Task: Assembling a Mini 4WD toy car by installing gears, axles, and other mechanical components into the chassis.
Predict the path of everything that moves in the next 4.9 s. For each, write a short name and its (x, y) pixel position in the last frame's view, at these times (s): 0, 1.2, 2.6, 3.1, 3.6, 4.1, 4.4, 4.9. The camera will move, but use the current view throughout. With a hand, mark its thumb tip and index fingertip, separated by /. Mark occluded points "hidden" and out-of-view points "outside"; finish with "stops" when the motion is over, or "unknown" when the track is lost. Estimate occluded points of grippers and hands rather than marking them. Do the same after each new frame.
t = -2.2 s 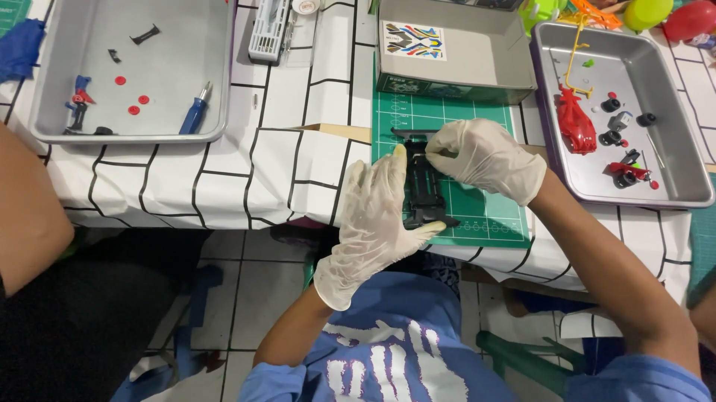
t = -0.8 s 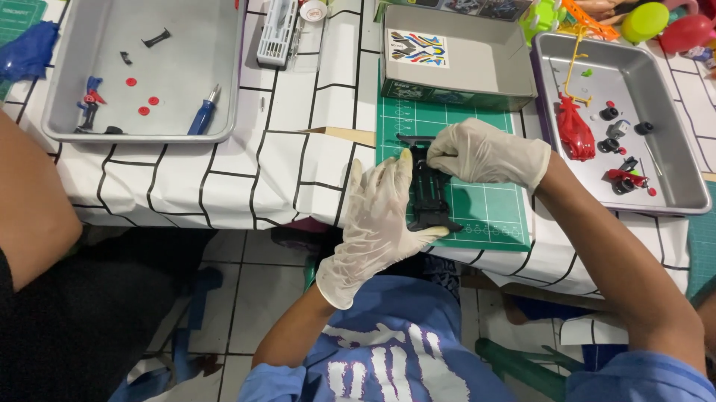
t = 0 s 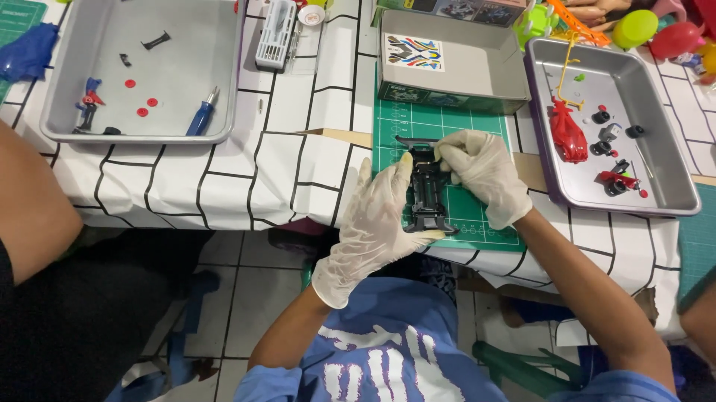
left hand: (443, 237)/(410, 152) (446, 238)/(407, 154) (437, 241)/(404, 150) (431, 236)/(405, 152) (443, 221)/(409, 133) (535, 245)/(526, 212) (520, 241)/(515, 237) (514, 253)/(515, 262)
right hand: (439, 152)/(434, 149) (422, 172)/(413, 155) (467, 206)/(476, 145) (490, 172)/(494, 125) (672, 203)/(684, 217) (657, 335)/(604, 196) (638, 372)/(525, 197) (619, 318)/(520, 205)

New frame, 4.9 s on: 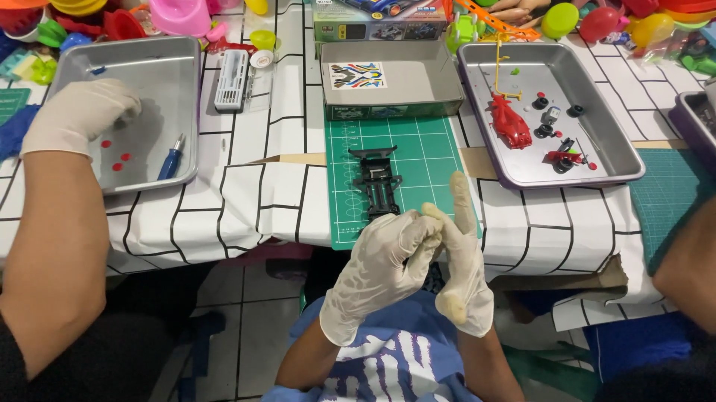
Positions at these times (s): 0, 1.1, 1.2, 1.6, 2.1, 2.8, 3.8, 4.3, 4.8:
left hand: (435, 235)/(437, 242) (395, 239)/(400, 217) (435, 251)/(431, 248) (437, 247)/(434, 244) (434, 249)/(420, 242) (428, 253)/(417, 263) (403, 222)/(403, 226) (405, 241)/(403, 245) (411, 240)/(399, 256)
right hand: (523, 276)/(436, 191) (476, 297)/(427, 233) (475, 299)/(435, 221) (444, 287)/(439, 208) (472, 278)/(466, 184) (478, 203)/(459, 178) (511, 256)/(433, 183) (457, 313)/(476, 189) (434, 303)/(446, 183)

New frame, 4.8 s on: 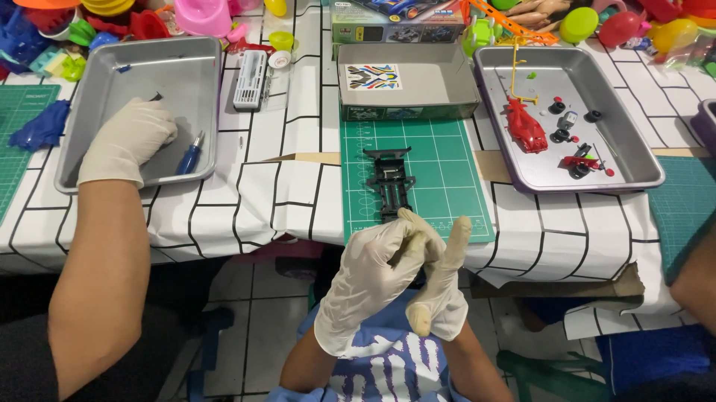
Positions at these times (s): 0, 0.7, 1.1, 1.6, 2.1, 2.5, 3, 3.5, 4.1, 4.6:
left hand: (424, 240)/(412, 256) (437, 221)/(420, 230) (443, 234)/(431, 224) (438, 208)/(439, 206) (464, 231)/(457, 230) (381, 288)/(451, 236) (383, 289)/(409, 208) (353, 263)/(366, 202) (382, 234)/(367, 205) (380, 243)/(373, 233)
right hand: (446, 303)/(461, 184) (496, 291)/(443, 196) (516, 244)/(445, 187) (495, 247)/(427, 201) (489, 253)/(420, 215) (487, 258)/(446, 229) (518, 284)/(501, 264) (494, 241)/(494, 237) (423, 232)/(430, 217) (421, 241)/(422, 222)

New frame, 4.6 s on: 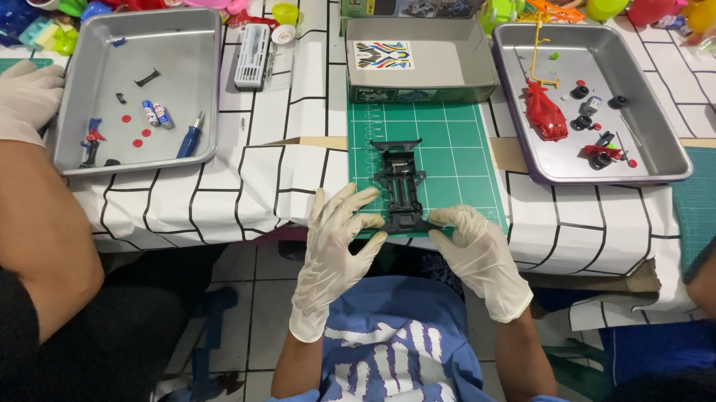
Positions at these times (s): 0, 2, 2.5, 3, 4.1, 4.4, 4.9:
black toy car chassis: (401, 186) (389, 154) stops
right hand: (431, 235)/(432, 216) (413, 196)/(420, 183) (414, 198)/(420, 186) (433, 195)/(431, 189) (612, 119)/(605, 116) (584, 127)/(582, 116) (629, 128)/(623, 127)

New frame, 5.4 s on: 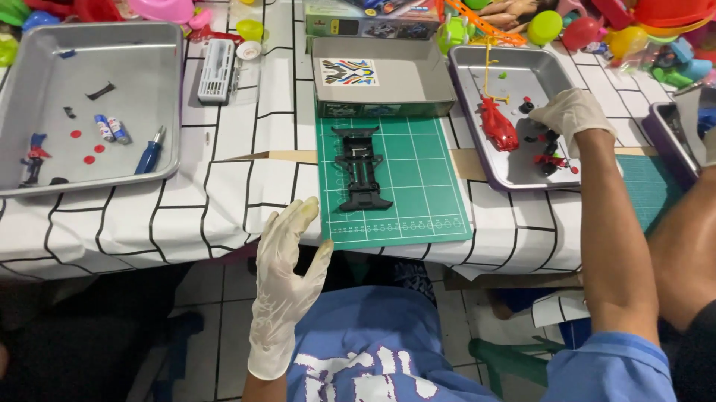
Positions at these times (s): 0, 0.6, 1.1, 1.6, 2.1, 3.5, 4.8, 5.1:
small silver motor with blue end cap: (558, 110) (589, 91) (600, 129) (607, 135) (565, 196) (416, 267) (406, 287) (406, 285)
left hand: (329, 242)/(315, 207) (531, 170)/(517, 160) (534, 79)/(538, 85) (530, 86)/(542, 91) (514, 200)/(522, 171) (419, 288)/(402, 283) (406, 295)/(394, 282) (404, 294)/(394, 283)
right hand: (531, 115)/(546, 117) (599, 83)/(605, 80) (598, 126)/(611, 119) (602, 133)/(619, 128) (567, 205)/(585, 185) (413, 268)/(418, 239) (403, 285)/(401, 268) (403, 282)/(403, 268)

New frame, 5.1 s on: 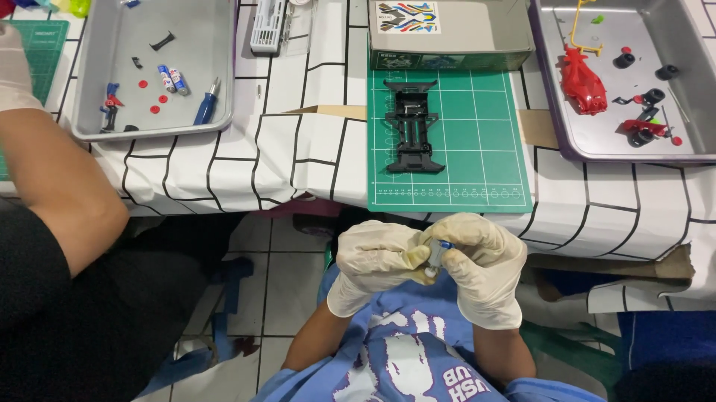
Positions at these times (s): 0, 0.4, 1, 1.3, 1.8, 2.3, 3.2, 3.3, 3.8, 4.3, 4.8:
small silver motor with blue end cap: (439, 252) (438, 253) (440, 239) (444, 235) (428, 244) (424, 245) (421, 240) (424, 240) (431, 244) (450, 221) (489, 153)
left hand: (435, 262)/(425, 249) (436, 271)/(421, 256) (447, 256)/(430, 244) (448, 259)/(437, 237) (431, 259)/(428, 241) (427, 254)/(414, 230) (425, 255)/(412, 239) (426, 254)/(414, 237) (432, 267)/(418, 245) (444, 246)/(435, 220) (426, 211)/(421, 175)
right hand: (435, 249)/(438, 234) (435, 253)/(437, 235) (435, 240)/(440, 213) (435, 229)/(454, 207) (419, 234)/(434, 220) (415, 241)/(431, 226) (414, 238)/(427, 222) (414, 237)/(428, 222) (436, 240)/(436, 230) (452, 220)/(460, 206) (481, 158)/(493, 143)

